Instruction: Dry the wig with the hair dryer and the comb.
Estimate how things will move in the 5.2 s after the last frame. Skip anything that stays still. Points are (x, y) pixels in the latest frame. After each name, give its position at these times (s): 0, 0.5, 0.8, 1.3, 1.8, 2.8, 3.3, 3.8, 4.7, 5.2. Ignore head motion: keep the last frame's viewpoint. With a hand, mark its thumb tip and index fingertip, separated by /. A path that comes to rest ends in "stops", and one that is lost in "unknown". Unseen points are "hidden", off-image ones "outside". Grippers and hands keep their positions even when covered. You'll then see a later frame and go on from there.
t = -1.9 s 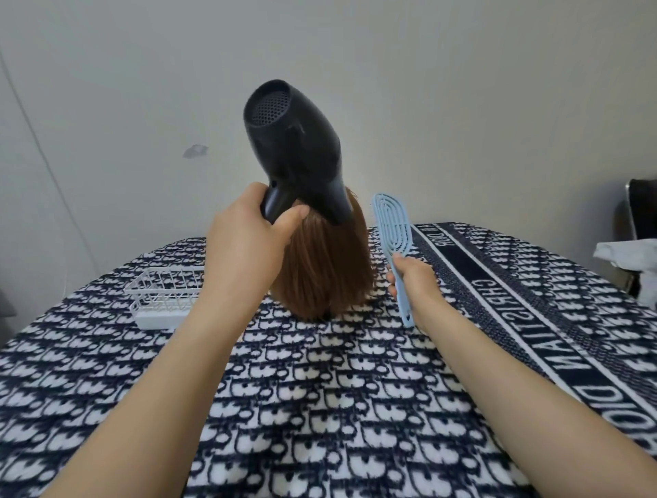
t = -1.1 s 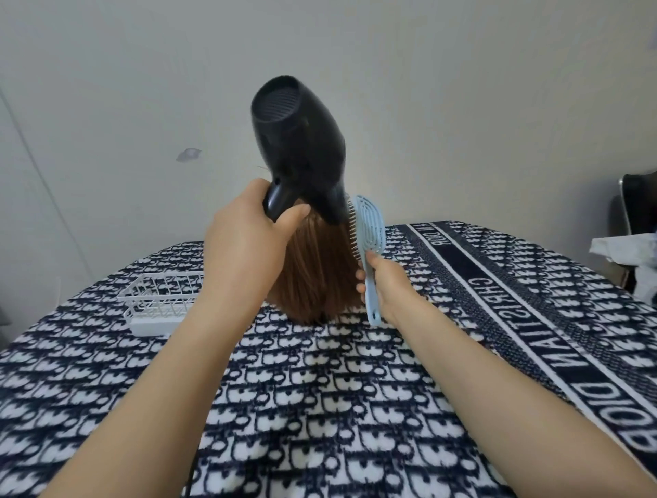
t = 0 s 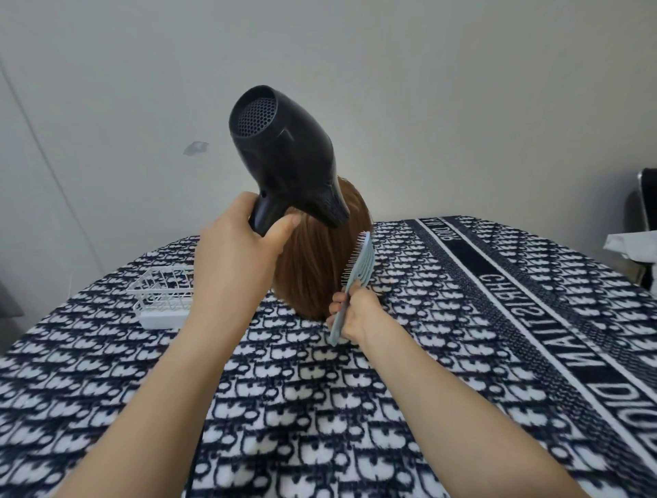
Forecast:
black hair dryer: (287, 158) (316, 167) (315, 169) (287, 171) (254, 175) (216, 177) (209, 178) (211, 195) (239, 210) (266, 204)
light blue vented hairbrush: (355, 276) (362, 323) (375, 312) (391, 323) (382, 256) (331, 205) (323, 276) (325, 331) (349, 315) (393, 284)
left hand: (297, 209)/(275, 219) (313, 220)/(294, 221) (314, 219)/(294, 221) (291, 223)/(267, 234) (260, 227)/(237, 237) (231, 231)/(203, 246) (224, 230)/(205, 239) (225, 237)/(215, 250) (249, 253)/(231, 265) (277, 252)/(255, 264)
right hand: (350, 280)/(339, 293) (352, 332)/(347, 332) (371, 314)/(358, 322) (374, 335)/(364, 330) (382, 259)/(375, 285) (337, 201)/(357, 214) (322, 273)/(343, 277) (324, 326)/(344, 327) (356, 315)/(372, 327) (390, 282)/(378, 300)

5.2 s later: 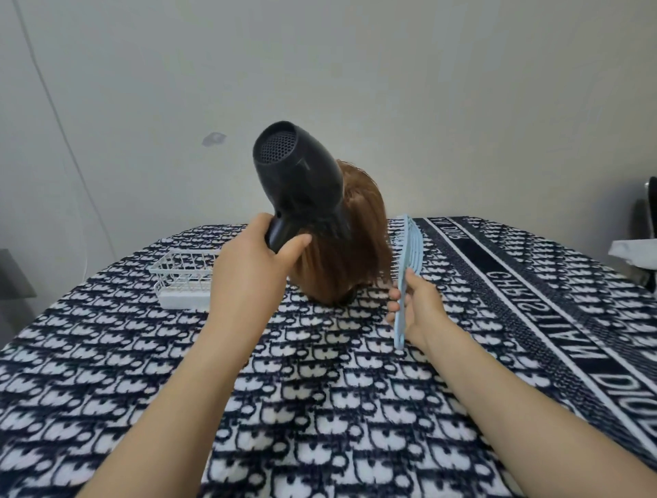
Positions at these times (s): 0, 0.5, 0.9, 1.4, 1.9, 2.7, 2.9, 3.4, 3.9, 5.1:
black hair dryer: (300, 184) (304, 166) (307, 147) (309, 151) (318, 160) (320, 169) (318, 170) (294, 174) (252, 167) (222, 174)
light blue vented hairbrush: (408, 271) (390, 260) (379, 226) (369, 263) (367, 293) (384, 316) (380, 320) (339, 315) (300, 325) (342, 189)
left hand: (307, 230)/(286, 240) (310, 214)/(288, 223) (311, 203)/(291, 210) (316, 201)/(296, 207) (322, 209)/(303, 216) (319, 220)/(301, 222) (316, 222)/(296, 225) (293, 222)/(270, 230) (260, 216)/(238, 226) (237, 215)/(220, 227)
right hand: (404, 270)/(392, 286) (388, 260)/(377, 271) (377, 225)/(361, 234) (364, 258)/(351, 270) (363, 294)/(359, 298) (372, 314)/(364, 318) (366, 317)/(360, 318) (331, 318)/(329, 317) (299, 327)/(299, 343) (349, 190)/(364, 205)

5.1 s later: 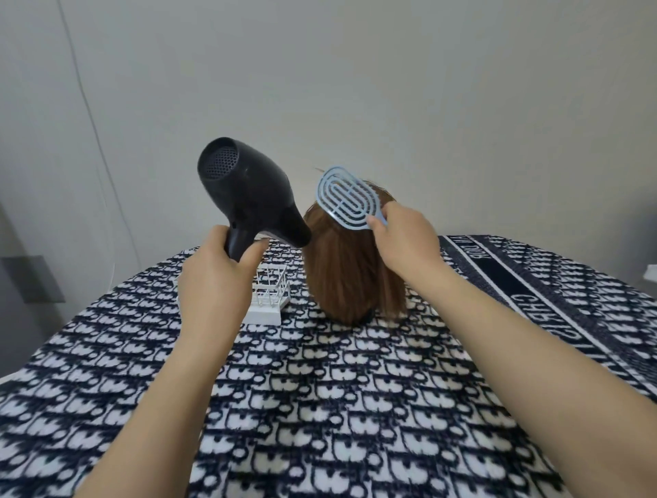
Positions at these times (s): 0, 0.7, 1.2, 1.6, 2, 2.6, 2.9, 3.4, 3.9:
black hair dryer: (250, 194) (249, 205) (252, 210) (252, 214) (259, 193) (305, 188) (317, 188) (305, 194) (308, 207)
light blue vented hairbrush: (364, 209) (339, 286) (345, 330) (321, 338) (342, 313) (427, 267) (414, 248) (383, 229) (377, 274)
left hand: (263, 234)/(246, 246) (257, 247)/(240, 257) (255, 253)/(239, 262) (255, 255)/(239, 266) (272, 241)/(258, 253) (314, 236)/(295, 249) (322, 235)/(301, 245) (314, 239)/(295, 246) (315, 249)/(295, 258)
right hand: (372, 210)/(387, 225) (342, 281)/(354, 287) (347, 321)/(361, 327) (339, 346)/(352, 344) (354, 316)/(368, 320) (436, 276)/(439, 298) (421, 255)/(424, 272) (394, 231)/(403, 240) (389, 273)/(399, 282)

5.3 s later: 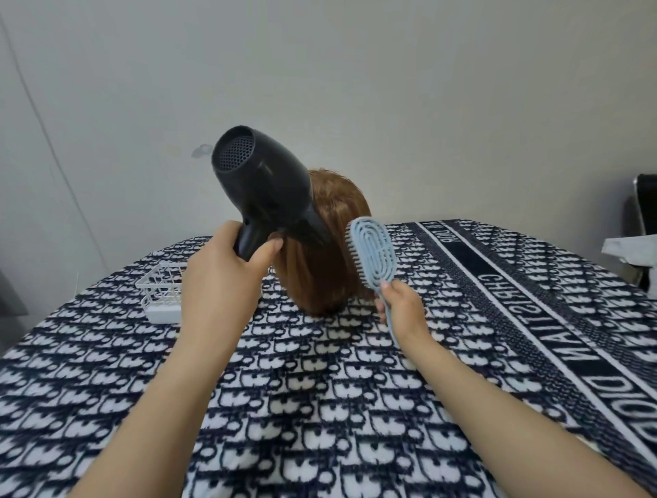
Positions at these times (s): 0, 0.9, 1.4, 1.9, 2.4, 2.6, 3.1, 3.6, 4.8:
black hair dryer: (266, 186) (277, 155) (284, 172) (295, 184) (306, 186) (304, 192) (268, 198) (231, 202) (160, 192)
light blue vented hairbrush: (378, 273) (362, 224) (363, 283) (375, 314) (388, 320) (391, 322) (384, 305) (354, 282) (281, 188)
left hand: (278, 233)/(260, 245) (288, 207)/(270, 222) (298, 218)/(280, 232) (301, 232)/(281, 244) (308, 238)/(289, 240) (306, 242)/(286, 247) (273, 247)/(252, 260) (242, 246)/(227, 258) (182, 225)/(179, 241)
right hand: (383, 281)/(377, 296) (355, 227)/(344, 233) (356, 283)/(351, 290) (367, 314)/(361, 318) (374, 331)/(369, 323) (380, 323)/(370, 322) (377, 307)/(359, 314) (352, 290)/(342, 307) (304, 202)/(300, 185)

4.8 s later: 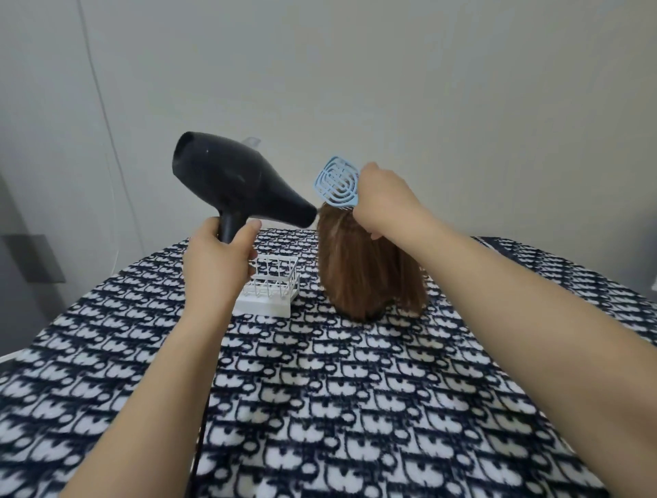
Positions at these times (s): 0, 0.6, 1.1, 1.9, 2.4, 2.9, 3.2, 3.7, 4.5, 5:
black hair dryer: (236, 182) (236, 163) (239, 168) (233, 191) (241, 192) (239, 197) (237, 193) (259, 185) (252, 194) (251, 192)
light blue vented hairbrush: (348, 189) (355, 178) (342, 199) (335, 312) (323, 304) (342, 295) (339, 285) (376, 214) (358, 294) (343, 323)
left hand: (252, 216)/(246, 232) (254, 196)/(246, 211) (256, 204)/(245, 217) (249, 224)/(243, 238) (254, 229)/(247, 238) (253, 226)/(248, 238) (252, 223)/(247, 233) (266, 224)/(252, 238) (265, 230)/(255, 240) (262, 231)/(252, 244)
right hand: (370, 206)/(367, 188) (377, 189)/(370, 188) (362, 208)/(357, 209) (362, 317)/(350, 315) (350, 319)/(344, 313) (365, 309)/(365, 305) (358, 301)/(359, 283) (388, 230)/(398, 227) (379, 304)/(377, 302) (362, 334)/(367, 329)

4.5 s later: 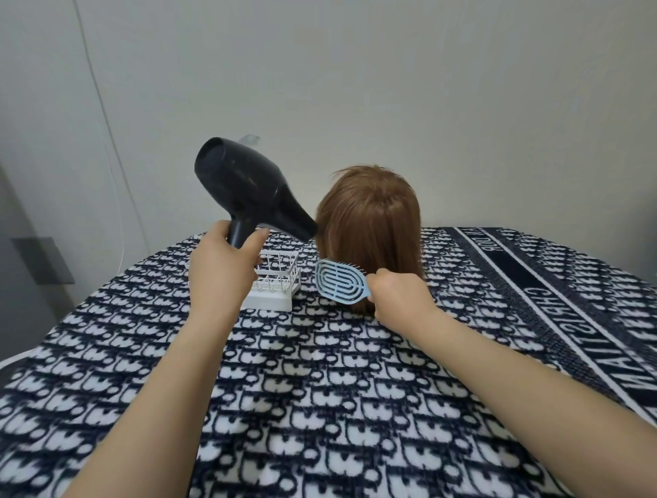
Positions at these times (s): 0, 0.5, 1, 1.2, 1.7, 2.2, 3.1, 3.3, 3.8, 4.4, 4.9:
black hair dryer: (247, 189) (247, 188) (225, 164) (233, 155) (262, 141) (268, 128) (246, 142) (239, 144) (252, 139) (257, 159) (258, 175)
light blue vented hairbrush: (356, 285) (342, 315) (365, 196) (365, 179) (370, 162) (375, 162) (340, 191) (325, 207) (322, 262) (318, 295) (323, 303)
left hand: (261, 224)/(253, 234) (259, 226)/(250, 239) (243, 195)/(239, 210) (250, 185)/(247, 198) (268, 171)/(261, 183) (275, 155)/(267, 164) (259, 176)/(249, 189) (250, 177)/(241, 190) (263, 175)/(256, 188) (265, 192)/(258, 203) (267, 208)/(261, 219)
right hand: (378, 295)/(376, 293) (361, 324)/(366, 320) (373, 212)/(390, 203) (370, 191)/(385, 178) (381, 175)/(389, 164) (385, 173)/(393, 162) (363, 200)/(357, 186) (352, 213)/(341, 204) (349, 274)/(335, 257) (347, 306)/(333, 293) (344, 309)/(341, 299)

